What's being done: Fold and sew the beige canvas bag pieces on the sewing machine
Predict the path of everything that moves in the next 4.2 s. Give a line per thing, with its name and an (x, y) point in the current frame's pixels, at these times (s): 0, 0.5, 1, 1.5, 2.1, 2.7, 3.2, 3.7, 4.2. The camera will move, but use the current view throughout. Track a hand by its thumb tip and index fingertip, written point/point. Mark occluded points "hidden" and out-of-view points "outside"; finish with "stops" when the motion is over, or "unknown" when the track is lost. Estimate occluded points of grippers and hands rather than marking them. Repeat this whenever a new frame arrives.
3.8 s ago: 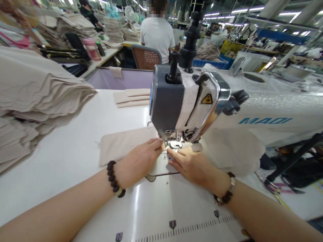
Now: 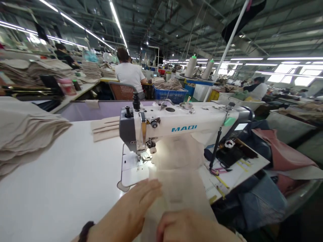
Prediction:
beige canvas piece: (177, 196) (142, 197) (109, 198) (114, 195) (111, 198) (109, 202) (108, 203) (107, 203) (106, 199)

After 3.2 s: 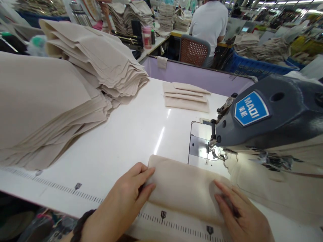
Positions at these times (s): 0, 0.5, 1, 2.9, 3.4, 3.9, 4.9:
beige canvas piece: (186, 190) (184, 189) (182, 185) (183, 187) (182, 187) (186, 186) (181, 184)
left hand: (152, 182)/(158, 176) (153, 181)/(158, 174) (153, 182)/(156, 169) unknown
right hand: (220, 197)/(215, 184) (221, 197)/(215, 183) (222, 194)/(213, 181) (229, 192)/(215, 178) (228, 191)/(218, 177) (223, 193)/(207, 175) (188, 199)/(185, 173)

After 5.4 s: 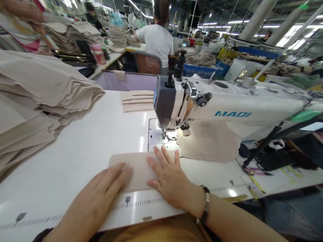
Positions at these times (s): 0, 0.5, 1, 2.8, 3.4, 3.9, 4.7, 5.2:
beige canvas piece: (140, 171) (151, 144) (156, 139) (155, 133) (154, 128) (153, 126) (136, 153) (134, 149)
left hand: (119, 186)/(127, 168) (150, 141)/(153, 136) (161, 144)/(160, 138) (164, 144)/(164, 149) (162, 143)/(164, 143) (162, 140)/(164, 140) (165, 160)/(167, 164) (161, 153)/(165, 159)
right hand: (149, 180)/(149, 158) (169, 157)/(163, 158) (169, 150)/(166, 150) (168, 149)/(166, 148) (168, 145)/(166, 145) (169, 146)/(166, 144) (171, 162)/(171, 162) (169, 158)/(169, 157)

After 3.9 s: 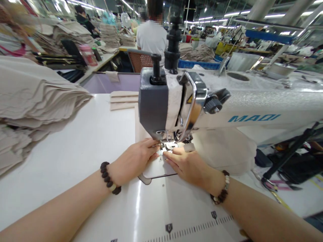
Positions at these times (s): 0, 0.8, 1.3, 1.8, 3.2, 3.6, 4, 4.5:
beige canvas piece: (147, 134) (125, 174) (124, 167) (125, 149) (114, 205) (146, 171) (151, 154) (147, 154)
left hand: (159, 152)/(161, 151) (163, 181)/(166, 184) (158, 171)/(164, 176) (154, 154)/(164, 157) (81, 177)/(93, 144) (152, 182)/(155, 166) (157, 160)/(160, 150) (156, 161)/(158, 152)
right hand: (168, 159)/(164, 156) (171, 182)/(171, 180) (168, 176)/(169, 173) (168, 160)/(164, 154) (169, 162)/(167, 161) (169, 162)/(167, 162) (169, 163)/(166, 161) (167, 165)/(164, 162)

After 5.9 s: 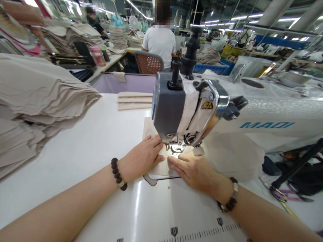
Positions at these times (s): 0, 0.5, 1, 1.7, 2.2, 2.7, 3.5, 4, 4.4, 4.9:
beige canvas piece: (159, 148) (158, 143) (155, 142) (153, 135) (131, 168) (131, 172) (132, 143) (130, 141) (128, 116) (126, 119)
beige canvas piece: (234, 155) (234, 155) (234, 155) (234, 155) (234, 155) (234, 155) (234, 155) (234, 155) (234, 155) (222, 152)
left hand: (164, 156)/(164, 152) (164, 163)/(164, 164) (165, 162)/(166, 166) (165, 156)/(167, 152) (168, 182)/(166, 176) (168, 184)/(168, 189) (162, 154)/(167, 153) (161, 154)/(165, 148) (147, 144)/(156, 137) (149, 159)/(155, 163)
right hand: (173, 166)/(171, 164) (172, 172)/(171, 170) (172, 166)/(170, 163) (174, 161)/(171, 158) (175, 170)/(173, 169) (175, 187)/(174, 182) (172, 166)/(169, 158) (174, 167)/(168, 158) (181, 167)/(178, 165) (211, 158)/(212, 163)

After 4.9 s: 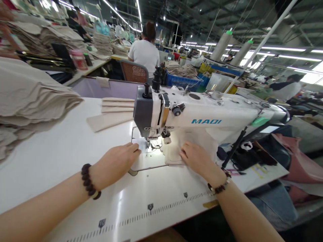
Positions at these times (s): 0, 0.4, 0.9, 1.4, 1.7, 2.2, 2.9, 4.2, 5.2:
beige canvas piece: (189, 145) (189, 147) (195, 186) (125, 184) (121, 181) (113, 191) (108, 195) (95, 197) (107, 192)
left hand: (131, 153)/(136, 158) (134, 167)/(139, 171) (168, 190)/(185, 182) (87, 209)/(104, 190) (91, 192)/(102, 184) (83, 203)/(84, 172) (75, 214)/(90, 194) (72, 210)/(87, 197) (78, 205)/(86, 194)
right hand: (182, 151)/(183, 155) (187, 147)/(185, 154) (195, 203)/(195, 216) (174, 236)/(165, 180) (164, 189)/(164, 161) (158, 188)/(152, 177) (153, 189)/(147, 177) unknown

